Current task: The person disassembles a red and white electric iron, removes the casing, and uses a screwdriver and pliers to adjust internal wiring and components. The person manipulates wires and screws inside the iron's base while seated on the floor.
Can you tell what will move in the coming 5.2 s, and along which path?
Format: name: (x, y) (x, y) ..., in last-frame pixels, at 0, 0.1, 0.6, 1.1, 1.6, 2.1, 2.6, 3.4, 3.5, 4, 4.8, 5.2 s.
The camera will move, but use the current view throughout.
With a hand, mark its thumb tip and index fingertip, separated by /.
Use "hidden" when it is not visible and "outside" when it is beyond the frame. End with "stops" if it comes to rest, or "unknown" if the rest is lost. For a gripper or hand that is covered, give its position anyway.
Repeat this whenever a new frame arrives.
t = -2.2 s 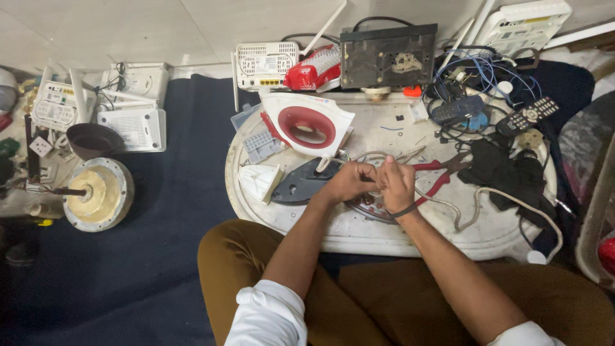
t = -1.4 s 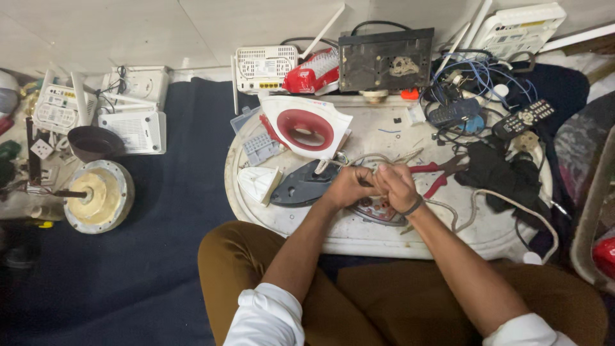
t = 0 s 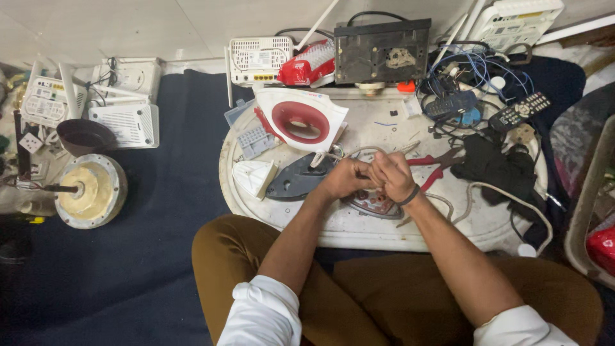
metal iron soleplate with wiring: (372, 200) (373, 200) (369, 198) (366, 201) (371, 199) (368, 187) (367, 174) (374, 181) stops
dark grey iron cover plate: (298, 179) (298, 179) (298, 179) (298, 179) (298, 179) (298, 179) (333, 156) (307, 155) stops
green-handled screwdriver: hidden hidden (383, 174) (393, 176) (402, 177) (412, 178) (410, 173) (408, 165) (409, 162) (418, 161) (412, 158) (403, 158)
beige braided power cord: (471, 189) (471, 189) (471, 189) (471, 189) (471, 189) (471, 185) (476, 175) (470, 182) stops
left hand: (375, 187)/(377, 183) (377, 187)/(378, 183) (378, 183)/(377, 176) (376, 186)/(376, 180) (378, 189)/(374, 182) (368, 151)/(372, 147) (333, 173)/(322, 161) (346, 153)/(350, 146) (350, 155)/(363, 150) (379, 177)/(388, 168) (340, 138)/(309, 117) (332, 141)/(313, 122)
right hand: (381, 154)/(389, 180) (381, 153)/(390, 180) (400, 151)/(382, 168) (388, 147)/(385, 173) (386, 152)/(388, 178) (407, 147)/(404, 158) (366, 183)/(373, 172) (415, 138)/(407, 131) (432, 135)/(428, 124) (443, 138)/(440, 127) (443, 140)/(441, 129) (428, 144)/(424, 134)

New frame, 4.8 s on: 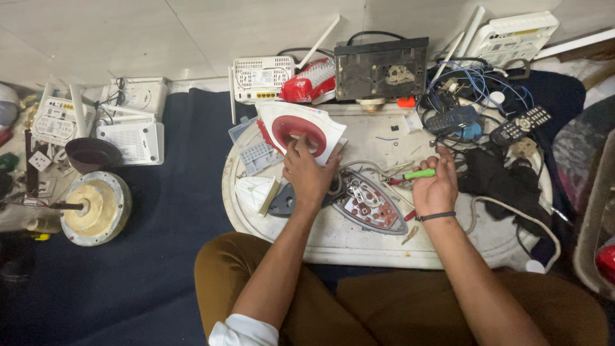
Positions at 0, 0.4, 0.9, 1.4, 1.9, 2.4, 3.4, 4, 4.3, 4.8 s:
red and white iron casing: (300, 132) (299, 131) (299, 133) (318, 115) (326, 112) (338, 114) (346, 119) (338, 121) (338, 122) (342, 123)
green-handled screwdriver: (411, 176) (403, 176) (384, 188) (379, 194) (381, 191) (380, 191) (379, 190) hidden hidden hidden
left hand: (337, 158)/(306, 138) (330, 160)/(311, 142) (331, 156)/(312, 145) (324, 147)/(326, 140) (331, 152)/(335, 150) (337, 159)/(342, 153) (344, 168)/(349, 161) (346, 164)/(348, 155) stops
right hand: (442, 158)/(440, 147) (428, 162)/(423, 152) (384, 192)/(380, 181) (375, 200)/(375, 187) (368, 191)/(371, 176) (365, 188)/(363, 179) (361, 190)/(361, 181) (371, 183)/(366, 179) (375, 177)/(367, 176) (377, 177)/(368, 181)

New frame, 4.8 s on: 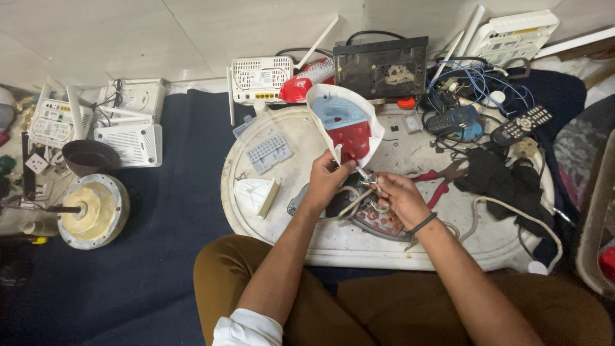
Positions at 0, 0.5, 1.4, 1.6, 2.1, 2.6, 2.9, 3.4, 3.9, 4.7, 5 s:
red and white iron casing: (345, 124) (348, 129) (349, 131) (349, 129) (344, 127) (341, 129) (340, 129) (338, 123) (337, 123) (333, 118) (332, 119)
right hand: (380, 178)/(371, 182) (376, 187)/(368, 182) (365, 190)/(360, 188) (364, 188)/(358, 184) (367, 189)/(372, 168) (374, 183)/(374, 177) (372, 186)/(373, 177) (372, 191)/(367, 181) (374, 185)/(373, 176) (393, 170)/(386, 168) (392, 169)/(386, 168)

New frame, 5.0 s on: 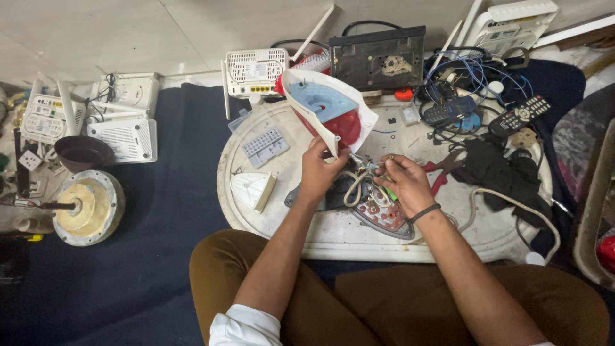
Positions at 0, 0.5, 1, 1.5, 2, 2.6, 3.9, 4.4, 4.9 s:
red and white iron casing: (328, 111) (330, 115) (311, 129) (314, 129) (314, 126) (314, 126) (317, 118) (312, 129) (312, 129)
dark grey iron cover plate: (329, 197) (329, 197) (329, 197) (329, 197) (299, 189) (295, 174) (283, 167) (294, 183) (298, 183)
left hand: (347, 152)/(342, 144) (355, 161)/(342, 151) (341, 158)/(324, 151) (347, 160)/(328, 151) (373, 196)/(372, 170) (346, 173)/(356, 152) (333, 179)/(320, 137) (349, 192)/(344, 155) (354, 188)/(355, 159)
right hand: (389, 163)/(383, 162) (393, 166)/(386, 168) (379, 172)/(372, 172) (371, 171)/(362, 168) (380, 166)/(374, 162) (382, 164)/(378, 161) (372, 178)/(371, 170) (369, 187)/(368, 179) (374, 178)/(372, 169)

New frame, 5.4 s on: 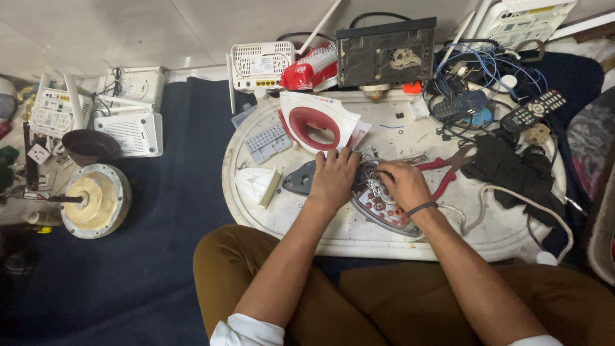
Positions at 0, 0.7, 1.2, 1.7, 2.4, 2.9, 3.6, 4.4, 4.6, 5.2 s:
left hand: (347, 176)/(355, 154) (347, 171)/(354, 155) (360, 191)/(364, 176) (363, 194)/(366, 177) (361, 190)/(364, 173) (357, 192)/(361, 171) (351, 176)/(357, 168) (355, 166)/(353, 161) (352, 158)/(350, 156) (350, 156)/(354, 142)

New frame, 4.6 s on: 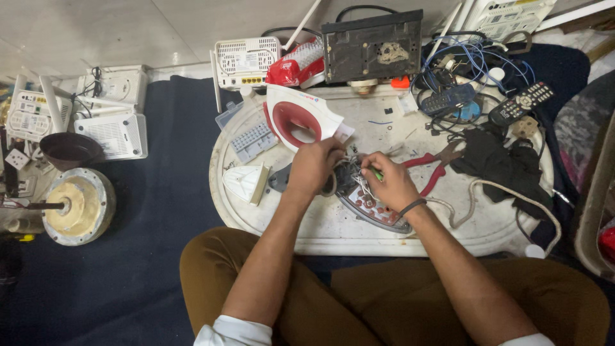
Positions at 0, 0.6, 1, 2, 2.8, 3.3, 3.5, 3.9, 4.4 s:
left hand: (341, 154)/(339, 152) (339, 152)/(343, 138) (345, 178)/(352, 137) (329, 161)/(333, 153) (336, 166)/(341, 146) (338, 192)/(354, 140) (338, 191)/(351, 145) (333, 170)/(344, 134) (334, 159)/(343, 130)
right hand: (363, 170)/(364, 163) (362, 166)/(362, 164) (368, 163)/(365, 160) (370, 185)/(357, 175) (361, 178)/(363, 171) (368, 177)/(373, 171) (370, 173)/(375, 166) (380, 167)/(385, 160) (378, 168)/(382, 163)

